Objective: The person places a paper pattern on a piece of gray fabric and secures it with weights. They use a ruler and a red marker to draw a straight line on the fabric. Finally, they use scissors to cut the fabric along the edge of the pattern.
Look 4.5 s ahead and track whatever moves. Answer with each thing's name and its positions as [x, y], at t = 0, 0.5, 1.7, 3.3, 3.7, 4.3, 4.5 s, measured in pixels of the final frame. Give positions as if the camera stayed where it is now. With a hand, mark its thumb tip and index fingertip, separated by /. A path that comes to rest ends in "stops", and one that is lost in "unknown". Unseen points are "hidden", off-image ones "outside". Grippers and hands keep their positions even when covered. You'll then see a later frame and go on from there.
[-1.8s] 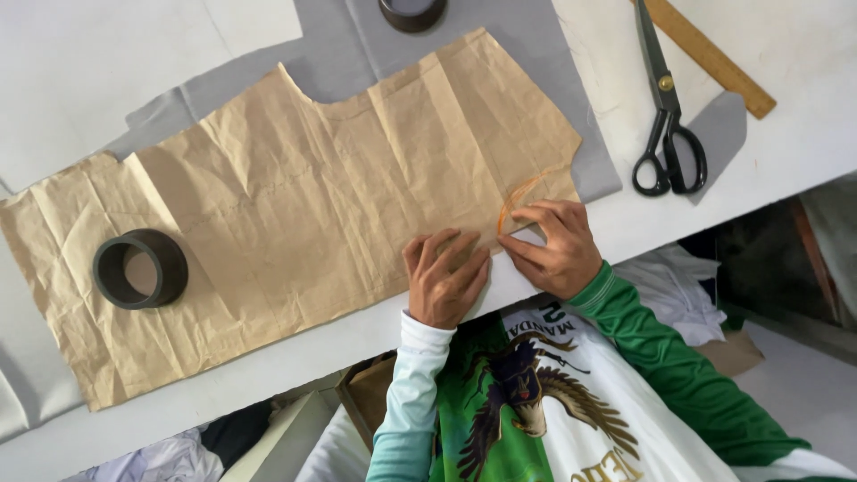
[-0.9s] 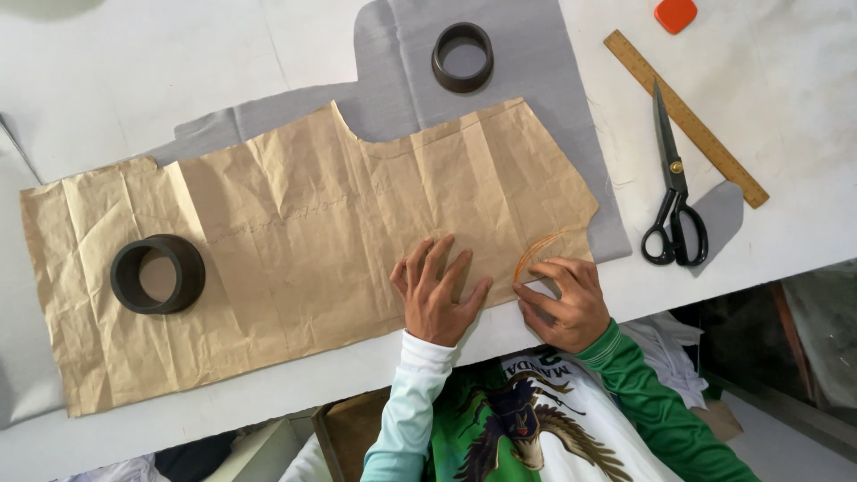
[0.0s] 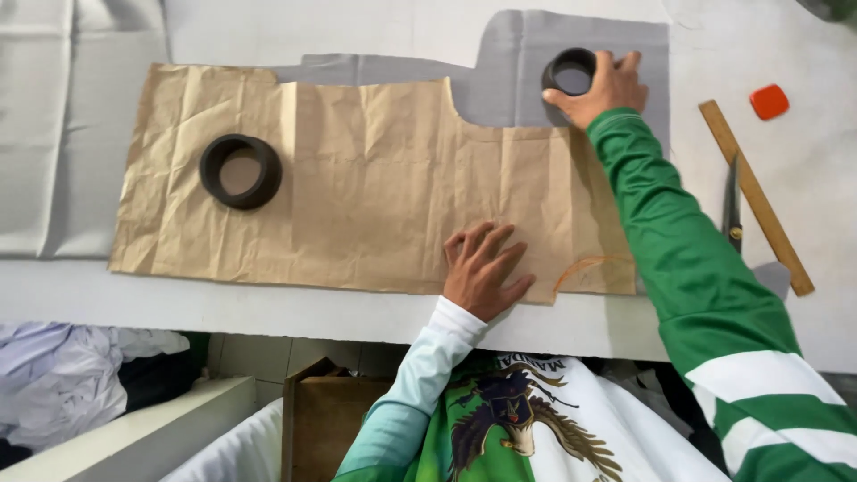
small black ring weight: [570, 76] [499, 166] [449, 194] stops
wooden ruler: [757, 198] [757, 198] [757, 198] [453, 238] [295, 273] [163, 202] [150, 180]
red square marking chalk: [769, 102] [769, 102] [769, 102] hidden [553, 188] [161, 315] [111, 311]
left hand: [532, 272]/[522, 250] [527, 276]/[518, 252] [547, 273]/[548, 252] [468, 304]/[461, 326] [281, 307]/[297, 331] [109, 287]/[168, 278] [115, 290]/[105, 315]
right hand: [544, 96]/[600, 57] [483, 190]/[512, 153] [675, 277]/[692, 266] unknown

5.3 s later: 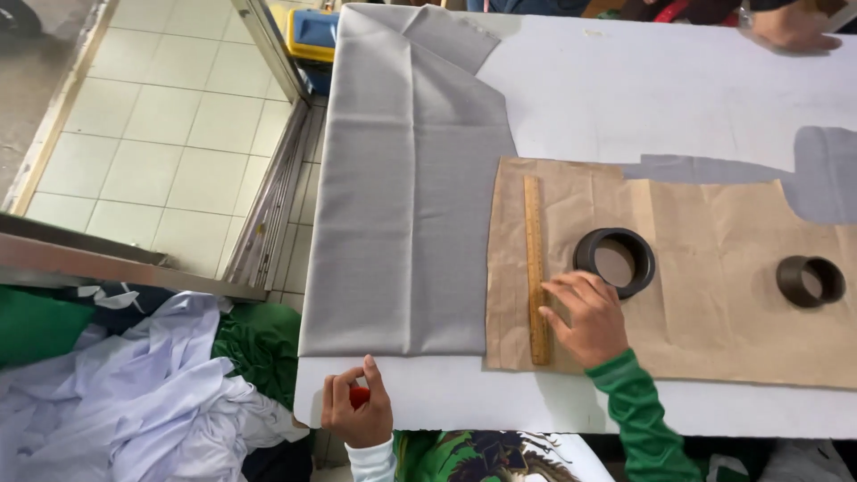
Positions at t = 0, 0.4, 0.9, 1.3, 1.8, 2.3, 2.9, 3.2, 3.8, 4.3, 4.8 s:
wooden ruler: [536, 270] [524, 266] [515, 257] stops
red square marking chalk: [359, 395] [358, 399] [358, 392] [367, 395] [369, 393] [367, 394] [374, 383] [390, 372] [474, 273] [488, 270] [489, 268]
left hand: [367, 360]/[368, 377] [371, 359]/[377, 379] [366, 360]/[370, 379] [371, 362]/[372, 381] [370, 362]/[371, 381] [371, 363]/[371, 381] [379, 350]/[379, 363] [400, 343]/[398, 356] [475, 271]/[470, 264] [487, 271]/[487, 268] [487, 271]/[491, 267]
right hand: [545, 310]/[546, 288] [523, 306]/[525, 262] [516, 302]/[513, 252] [513, 316]/[512, 262] stops

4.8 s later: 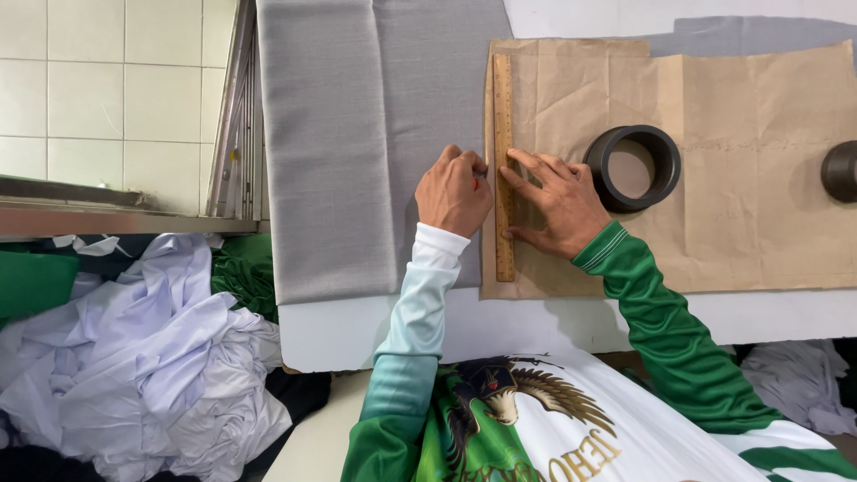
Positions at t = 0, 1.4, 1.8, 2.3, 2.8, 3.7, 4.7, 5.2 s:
wooden ruler: [503, 167] [507, 169] [508, 168] [508, 169] [507, 167] [503, 170] [502, 142] [502, 139]
red square marking chalk: [475, 181] [475, 46] [477, 64] [477, 156] [478, 261] [454, 137] [472, 71] [474, 53]
left hand: [475, 183]/[480, 177] [464, 51]/[472, 36] [465, 68]/[477, 64] [477, 158]/[474, 139] [482, 267]/[478, 249] [451, 136]/[443, 119] [472, 71]/[465, 55] [470, 48]/[473, 34]
right hand: [509, 235]/[499, 172] [509, 234]/[503, 170] [509, 236]/[502, 170] [511, 235]/[500, 176] [511, 236]/[500, 175] [509, 233]/[502, 166] [503, 202]/[500, 143] [501, 201]/[505, 138]

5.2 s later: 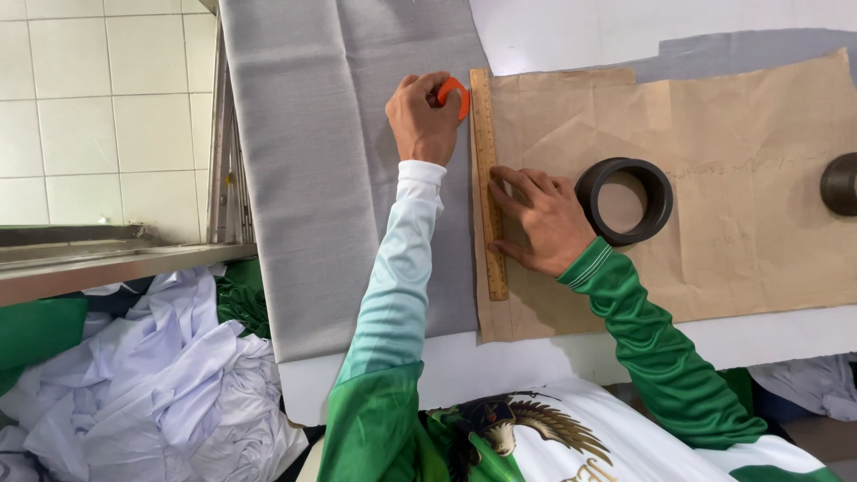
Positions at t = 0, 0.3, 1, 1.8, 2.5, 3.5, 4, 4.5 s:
wooden ruler: [489, 185] [490, 183] [504, 192] [554, 280] outside outside outside outside
red square marking chalk: [454, 98] [454, 74] [483, 324] [497, 332] outside outside outside outside
left hand: [449, 93]/[451, 79] [447, 68]/[449, 52] [476, 316]/[468, 300] [490, 325]/[466, 318] [793, 372]/[781, 334] outside outside outside
right hand: [492, 247]/[491, 185] [493, 245]/[490, 183] [489, 233]/[512, 191] [568, 348]/[573, 348] outside/[851, 368] outside outside outside

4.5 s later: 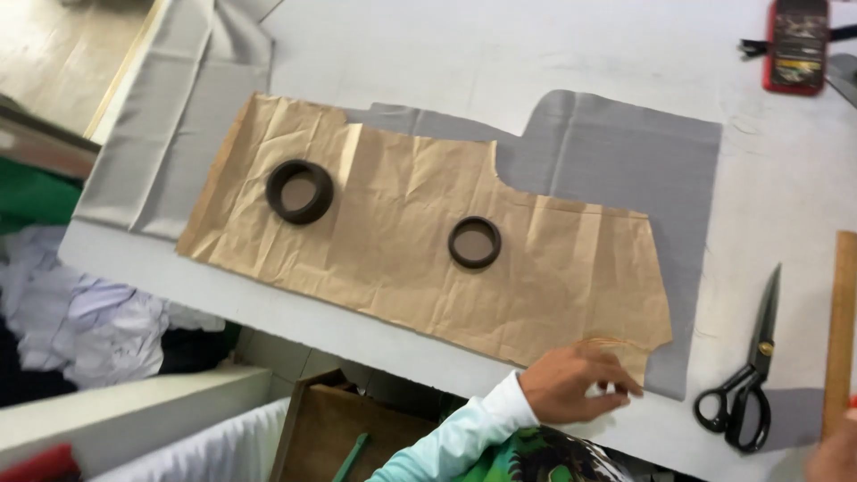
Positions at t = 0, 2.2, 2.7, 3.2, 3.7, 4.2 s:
black-handled tailor's scissors: [763, 355] hidden hidden hidden [638, 460] [637, 463]
left hand: [626, 394]/[637, 390] [635, 340]/[639, 281] [630, 336]/[631, 278] [626, 337]/[640, 287] [640, 348]/[652, 277] [648, 366]/[659, 280]

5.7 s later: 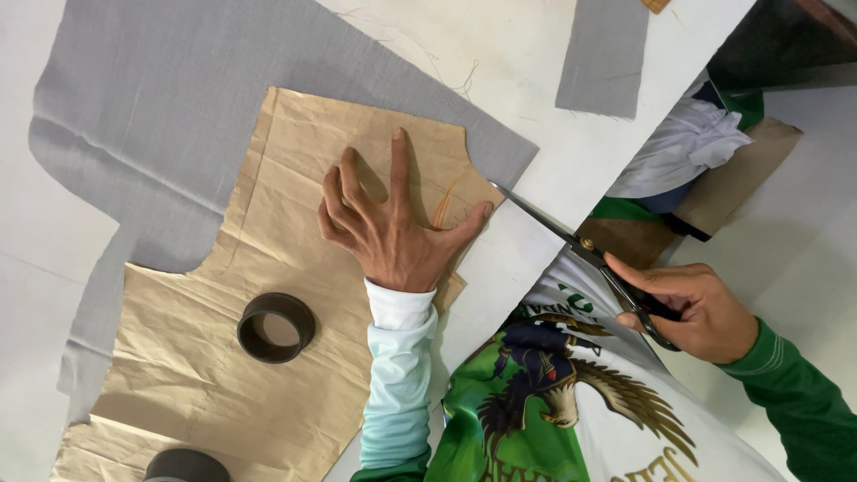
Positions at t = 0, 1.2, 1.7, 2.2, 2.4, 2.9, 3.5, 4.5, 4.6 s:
black-handled tailor's scissors: [588, 250] [561, 251] [542, 258] [523, 261] [514, 265] [497, 257] [482, 247] [455, 245] [454, 245]
left hand: [492, 199]/[396, 134] [497, 203]/[441, 135] [470, 178]/[455, 139] [470, 176]/[451, 134] [470, 175]/[450, 131] [469, 186]/[453, 132] [458, 192]/[458, 133] [430, 196]/[455, 134] [428, 199]/[454, 134]
right hand: [618, 323]/[608, 255] [585, 326]/[583, 259] [551, 333]/[559, 265] [518, 336]/[539, 276] [506, 335]/[532, 277] [481, 327]/[509, 271] [456, 319]/[492, 266] [422, 307]/[457, 255] [419, 308]/[456, 255]

